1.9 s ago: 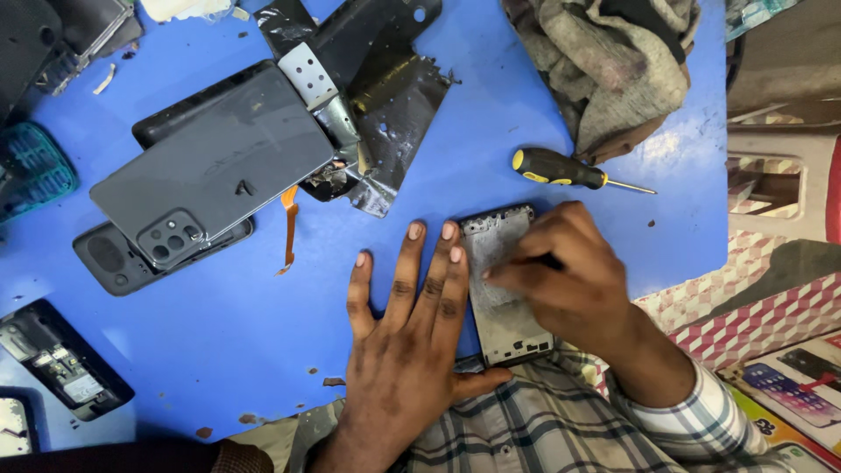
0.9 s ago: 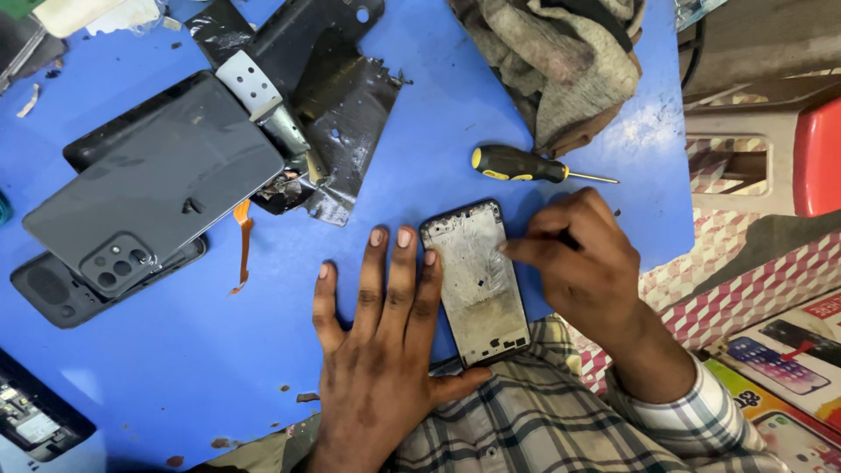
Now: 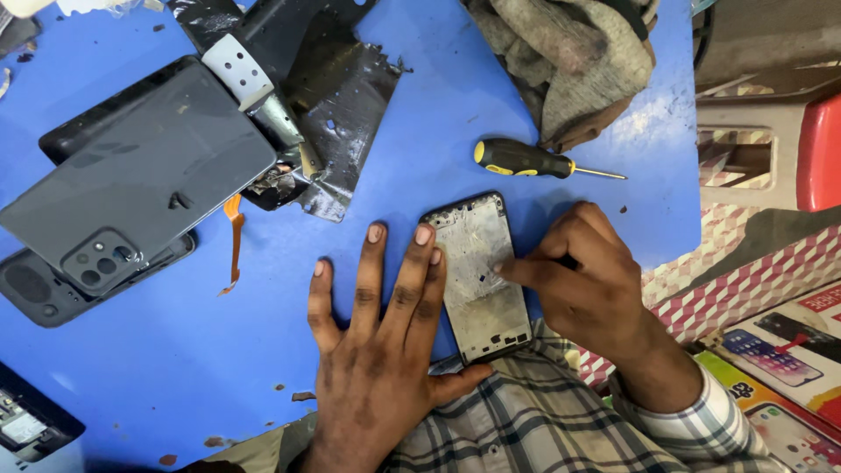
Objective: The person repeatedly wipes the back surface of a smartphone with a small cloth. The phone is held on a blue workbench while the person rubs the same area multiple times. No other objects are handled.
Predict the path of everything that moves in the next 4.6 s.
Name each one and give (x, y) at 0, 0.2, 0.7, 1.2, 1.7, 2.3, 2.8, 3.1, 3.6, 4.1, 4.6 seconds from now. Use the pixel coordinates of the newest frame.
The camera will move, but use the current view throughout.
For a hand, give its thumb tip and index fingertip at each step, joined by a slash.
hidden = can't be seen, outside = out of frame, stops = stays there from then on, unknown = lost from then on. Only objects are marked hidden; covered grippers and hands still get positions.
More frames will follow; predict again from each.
right hand: (530, 271)/(504, 260) (526, 281)/(496, 267) (524, 282)/(496, 266) (523, 280)/(498, 267) (525, 264)/(501, 258) (522, 274)/(497, 267) (525, 269)/(500, 262) (519, 284)/(494, 275) (524, 265)/(498, 257) stops

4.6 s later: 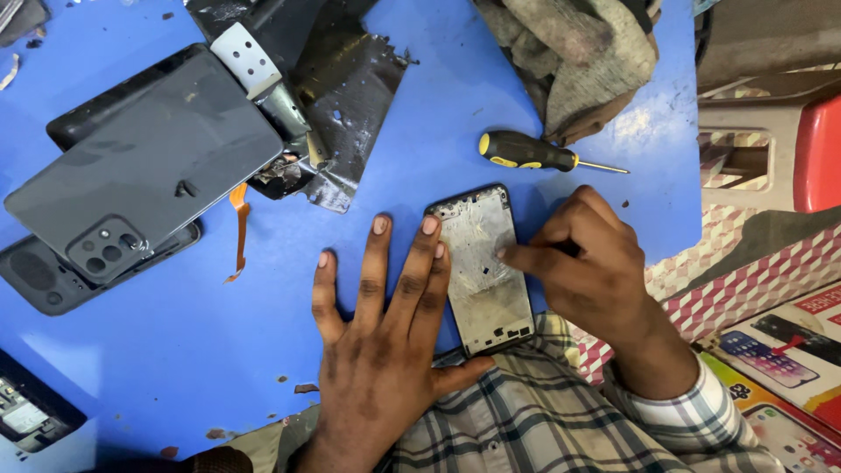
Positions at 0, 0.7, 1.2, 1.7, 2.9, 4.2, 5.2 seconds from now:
smartphone body with exposed silver metal plate: (481, 269) (484, 273) (484, 276) (497, 296) stops
left hand: (487, 369)/(436, 246) (492, 374)/(438, 244) (512, 380)/(437, 262) (518, 336)/(438, 277) (499, 337)/(460, 265) stops
right hand: (528, 262)/(508, 255) (530, 288)/(513, 288) (553, 290)/(558, 276) (561, 282)/(561, 280) (538, 302)/(526, 293) (543, 306)/(526, 292) (545, 296)/(524, 291)

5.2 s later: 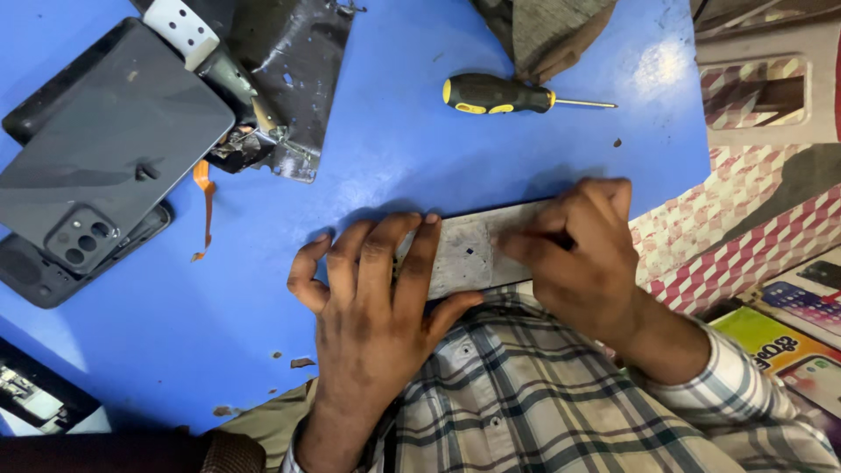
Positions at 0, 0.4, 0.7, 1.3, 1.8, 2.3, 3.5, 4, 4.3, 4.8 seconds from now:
smartphone body with exposed silver metal plate: (474, 250) (474, 248) (471, 251) (472, 247) (468, 247) (458, 232) stops
left hand: (481, 295)/(428, 225) (478, 297)/(426, 225) (479, 299)/(425, 227) (481, 297)/(424, 224) (478, 291)/(420, 220) (472, 277)/(410, 208) stops
right hand: (530, 248)/(503, 243) (536, 258)/(500, 248) (526, 235)/(493, 231) (524, 222)/(498, 221) (512, 241)/(492, 242) (508, 233)/(490, 232) (520, 226)/(496, 217) (522, 240)/(498, 231) (527, 248)/(501, 232) (511, 257)/(497, 240)

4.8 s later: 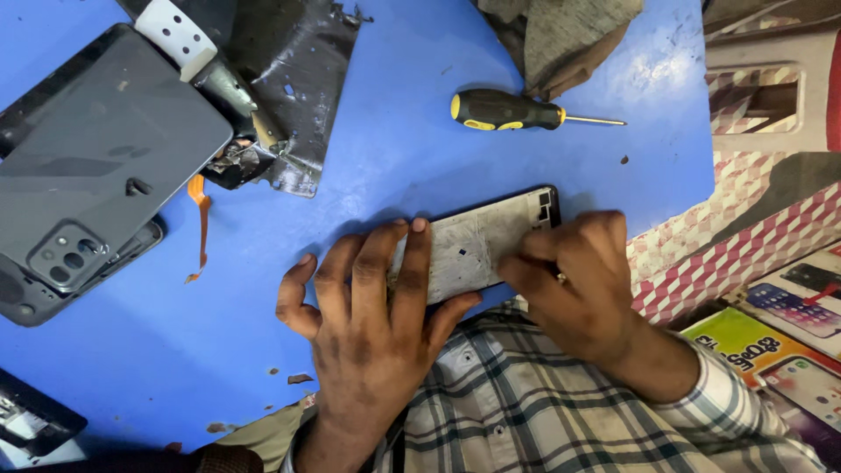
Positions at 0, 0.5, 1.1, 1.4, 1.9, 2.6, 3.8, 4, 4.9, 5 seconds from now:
right hand: (515, 275)/(502, 259) (518, 276)/(509, 263) (518, 274)/(504, 260) (521, 257)/(509, 250) (517, 279)/(504, 265) (523, 269)/(504, 258) (515, 291)/(507, 277) (526, 280)/(513, 268) (527, 300)/(508, 286) (558, 272)/(534, 266)

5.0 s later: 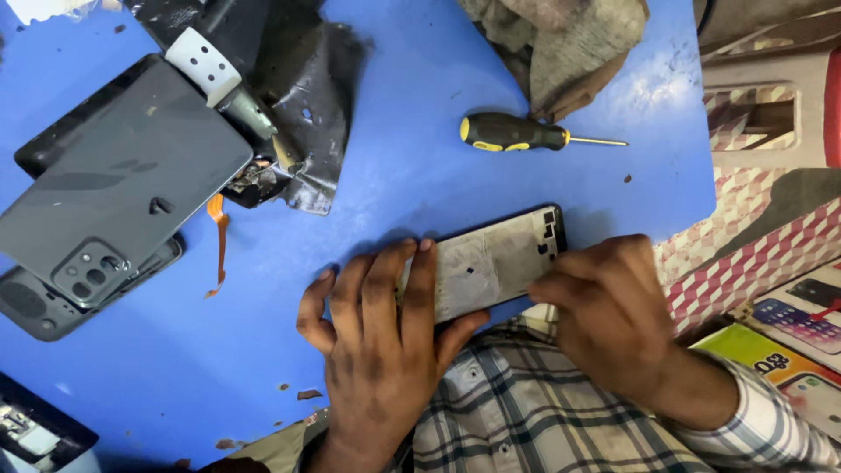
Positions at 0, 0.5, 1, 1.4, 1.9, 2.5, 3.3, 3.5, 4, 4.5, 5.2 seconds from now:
right hand: (563, 282)/(540, 278) (531, 280)/(525, 261) (541, 268)/(513, 253) (531, 268)/(514, 255) (536, 276)/(512, 258) (528, 252)/(499, 240) (524, 245)/(498, 241) (523, 241)/(501, 239) (522, 238)/(499, 239) (527, 246)/(499, 240) (526, 250)/(500, 246)

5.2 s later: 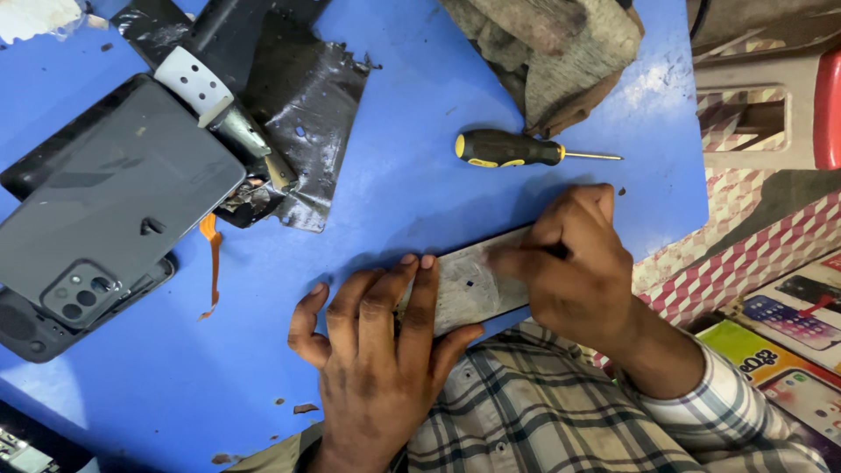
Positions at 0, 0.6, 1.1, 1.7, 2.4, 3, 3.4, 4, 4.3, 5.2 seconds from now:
left hand: (482, 329)/(423, 261) (482, 330)/(424, 264) (480, 329)/(423, 263) (479, 328)/(421, 261) (479, 329)/(422, 262) (479, 329)/(422, 262) (480, 328)/(421, 262) (525, 318)/(481, 261) (524, 320)/(504, 288) (500, 349)/(464, 331)
right hand: (521, 261)/(496, 258) (526, 256)/(497, 254) (529, 260)/(497, 256) (527, 264)/(495, 266) (531, 263)/(499, 265) (530, 267)/(501, 274) (541, 286)/(512, 289) (554, 235)/(530, 227) stops

